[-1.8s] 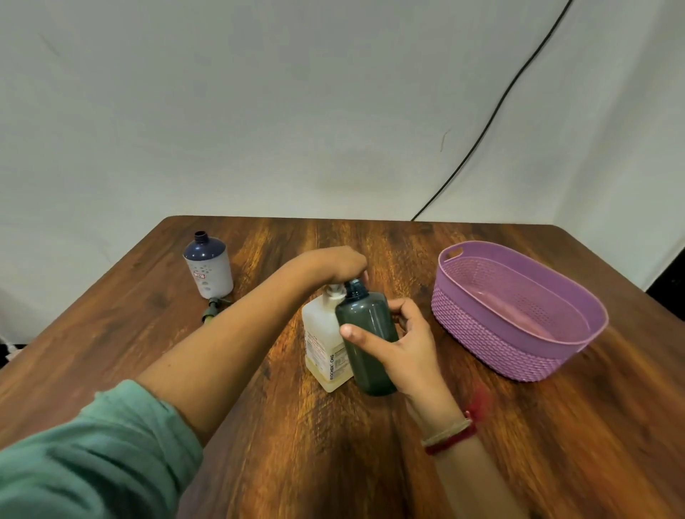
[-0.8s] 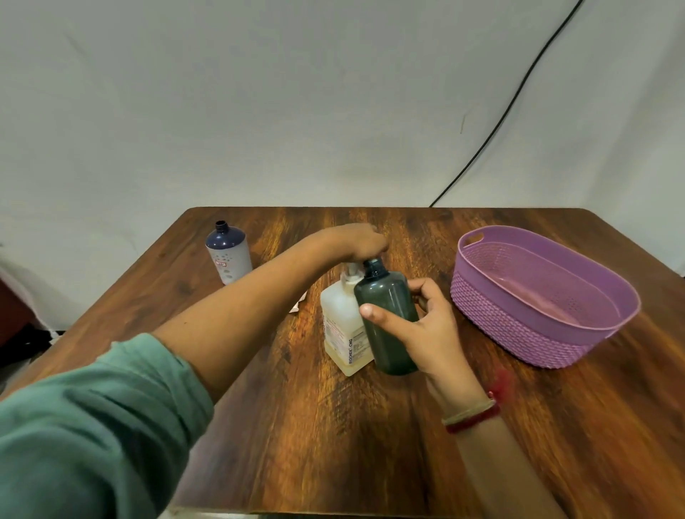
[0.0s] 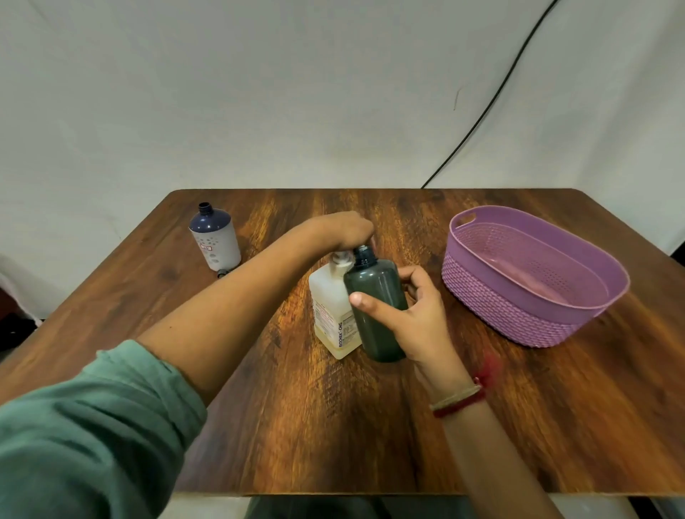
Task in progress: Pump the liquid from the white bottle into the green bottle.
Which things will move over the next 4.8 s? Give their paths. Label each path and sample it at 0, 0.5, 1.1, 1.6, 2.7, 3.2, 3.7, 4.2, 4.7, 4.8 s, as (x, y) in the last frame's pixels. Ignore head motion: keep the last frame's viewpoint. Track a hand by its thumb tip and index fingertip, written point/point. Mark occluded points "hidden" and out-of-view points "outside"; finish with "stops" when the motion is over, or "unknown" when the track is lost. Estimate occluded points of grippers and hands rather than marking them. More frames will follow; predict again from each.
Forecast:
dark green bottle: (378, 306) (377, 303) (382, 298) (384, 319) (376, 342) (353, 342) (340, 345) (320, 330) (275, 317) (270, 314)
white pump bottle: (333, 308) (333, 308) (333, 308) (340, 310) (349, 284) (355, 276) (354, 282) stops
left hand: (365, 233)/(365, 248) (370, 228)/(364, 244) (362, 164)/(373, 202) (324, 263)/(325, 259) (366, 309)/(330, 262) (362, 306)/(337, 259) (339, 390)/(333, 327) (334, 359)/(315, 312) (295, 339)/(268, 304) (291, 336)/(262, 304)
right hand: (345, 301)/(382, 276) (348, 298)/(383, 275) (361, 302)/(392, 269) (355, 330)/(393, 284) (357, 361)/(385, 310) (331, 359)/(366, 309) (319, 358)/(350, 314) (391, 311)/(394, 304) (328, 303)/(374, 259) (329, 302)/(372, 264)

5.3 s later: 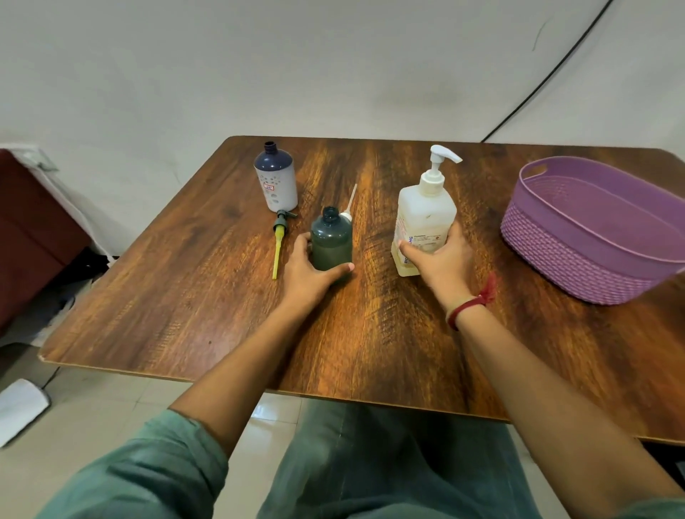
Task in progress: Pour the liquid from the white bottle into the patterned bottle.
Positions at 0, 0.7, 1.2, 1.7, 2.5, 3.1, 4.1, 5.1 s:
dark green bottle: (332, 244) (329, 243) (331, 240) (323, 218) (324, 209) stops
white pump bottle: (424, 224) (421, 230) (427, 232) (425, 230) (425, 226) (427, 229) (452, 244) (454, 250)
flower-patterned bottle with navy top: (276, 178) (276, 178) (276, 178) (276, 178) (276, 178) (269, 175) (391, 261) (397, 260)
left hand: (354, 263)/(320, 235) (352, 264)/(319, 233) (353, 261)/(323, 228) (343, 237)/(315, 214) (289, 188)/(245, 164) (289, 181)/(257, 172) (415, 281)/(381, 239) (417, 282)/(382, 244)
right hand: (400, 241)/(436, 218) (411, 254)/(429, 203) (405, 242)/(443, 209) (405, 240)/(446, 207) (407, 238)/(444, 206) (409, 248)/(442, 213) (423, 260)/(466, 229) (453, 150)/(460, 177)

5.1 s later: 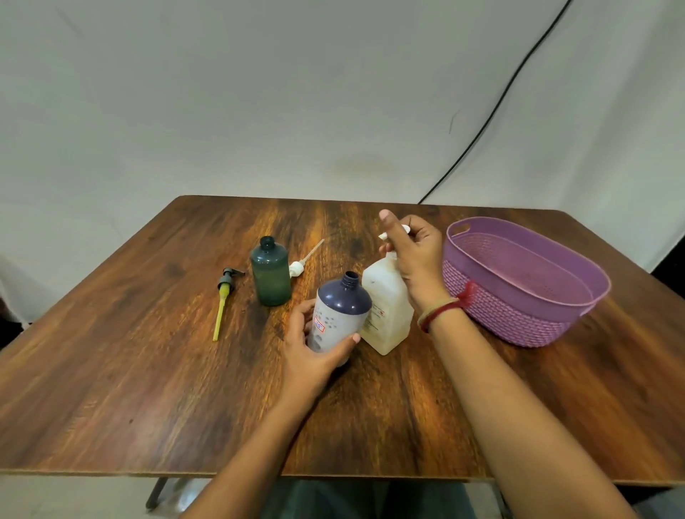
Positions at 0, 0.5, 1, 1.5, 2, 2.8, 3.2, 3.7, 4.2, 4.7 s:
flower-patterned bottle with navy top: (339, 316) (344, 293) (351, 285) (350, 278) (341, 266) (336, 253) stops
left hand: (359, 337)/(325, 300) (354, 302)/(339, 274) (368, 298)/(345, 259) (344, 302)/(328, 260) (331, 267)/(317, 256) (322, 234)/(326, 247) stops
right hand: (383, 213)/(391, 237) (399, 214)/(385, 237) (403, 215)/(388, 236) (400, 217)/(388, 239) (403, 216)/(380, 242) (391, 166)/(372, 189) (389, 204)/(371, 211) (388, 215)/(362, 215) (388, 216)/(362, 222) (389, 216)/(363, 224)

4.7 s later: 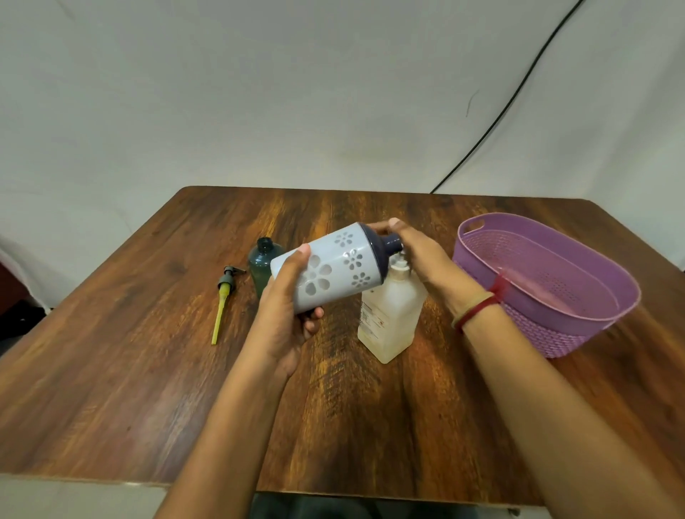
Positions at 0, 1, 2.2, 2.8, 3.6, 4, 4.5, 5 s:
left hand: (309, 246)/(324, 260) (308, 245)/(325, 261) (303, 252)/(322, 271) (305, 254)/(325, 272) stops
right hand: (391, 219)/(362, 228) (389, 219)/(364, 221) (379, 217)/(359, 234) (383, 223)/(358, 227) (383, 228)/(363, 231) (382, 220)/(362, 218) (383, 226)/(366, 213) (379, 216)/(361, 209)

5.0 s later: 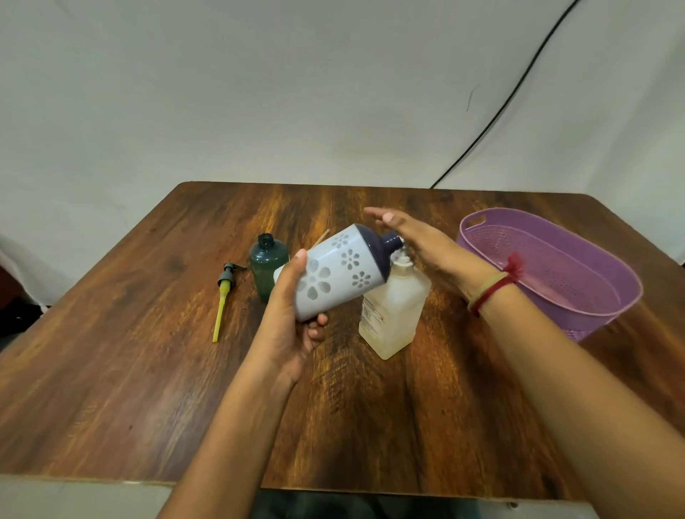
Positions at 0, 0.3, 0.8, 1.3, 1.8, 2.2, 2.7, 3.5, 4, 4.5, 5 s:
right hand: (381, 213)/(363, 205) (386, 220)/(358, 231) (385, 218)/(364, 234) (383, 217)/(358, 217) (386, 225)/(362, 219) (383, 222)/(363, 217) (382, 222)/(363, 208) (388, 226)/(362, 205) (386, 219)/(360, 219) (387, 222)/(361, 224) (385, 229)/(359, 222)

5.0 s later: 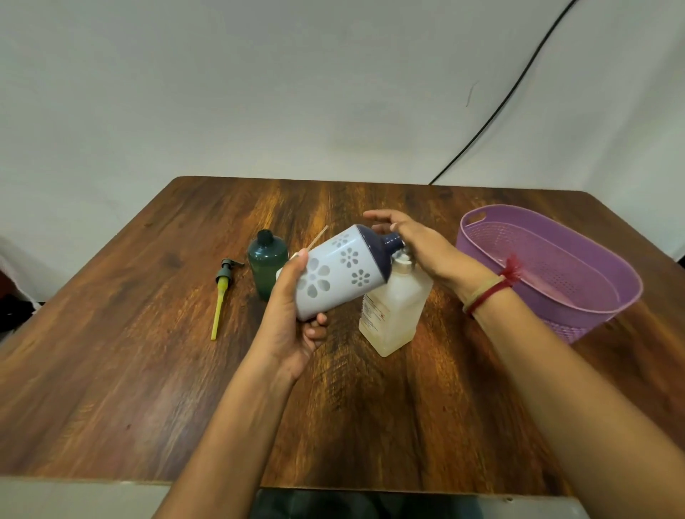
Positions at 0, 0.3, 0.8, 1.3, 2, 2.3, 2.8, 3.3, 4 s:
right hand: (388, 225)/(361, 218) (392, 217)/(364, 220) (391, 221)/(363, 211) (394, 219)/(367, 217) (390, 229)/(366, 226) (389, 222)/(366, 218) (388, 218)/(365, 218) (383, 210)/(361, 221) (394, 224)/(371, 197)

